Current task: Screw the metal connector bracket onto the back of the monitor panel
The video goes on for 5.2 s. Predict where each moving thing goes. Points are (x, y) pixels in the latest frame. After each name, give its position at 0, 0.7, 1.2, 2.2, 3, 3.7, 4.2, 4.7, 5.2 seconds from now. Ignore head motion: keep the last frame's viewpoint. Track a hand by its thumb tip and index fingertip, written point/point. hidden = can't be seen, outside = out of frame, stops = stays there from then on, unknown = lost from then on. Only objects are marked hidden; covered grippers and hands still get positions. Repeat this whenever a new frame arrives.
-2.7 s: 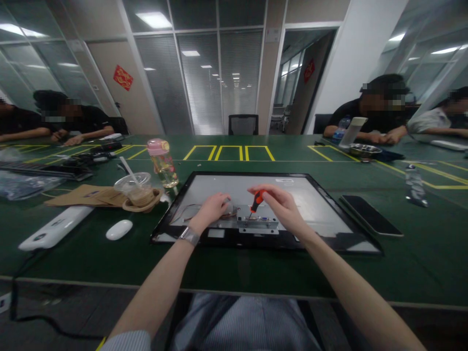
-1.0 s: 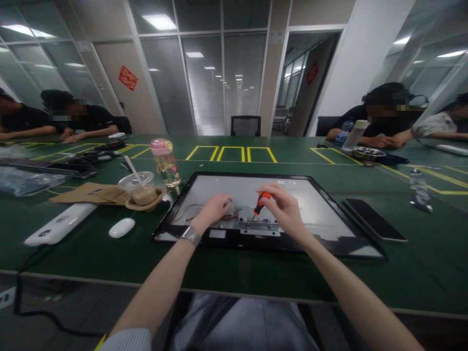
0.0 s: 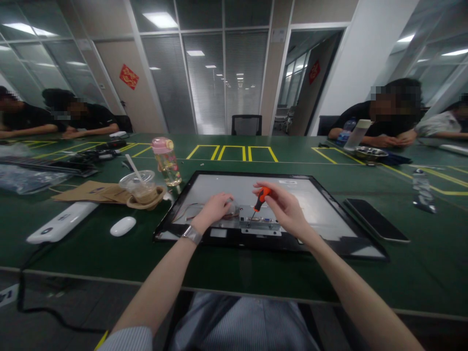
right hand: (265, 199)/(256, 185) (262, 202)/(254, 189) (266, 199)/(257, 185) (263, 201)/(255, 187) (264, 202)/(254, 189) (264, 198)/(256, 196) (266, 198)/(257, 188) (264, 199)/(255, 186) (260, 202)/(256, 192)

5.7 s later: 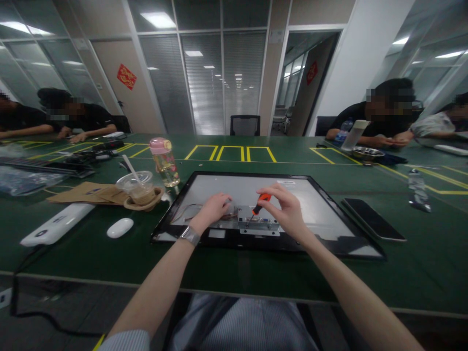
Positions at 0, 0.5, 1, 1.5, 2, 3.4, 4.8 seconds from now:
right hand: (260, 200)/(255, 193) (266, 197)/(258, 190) (265, 196)/(256, 187) (263, 199)/(257, 193) (267, 195)/(257, 186) (268, 193)/(259, 186) (272, 189)/(262, 188)

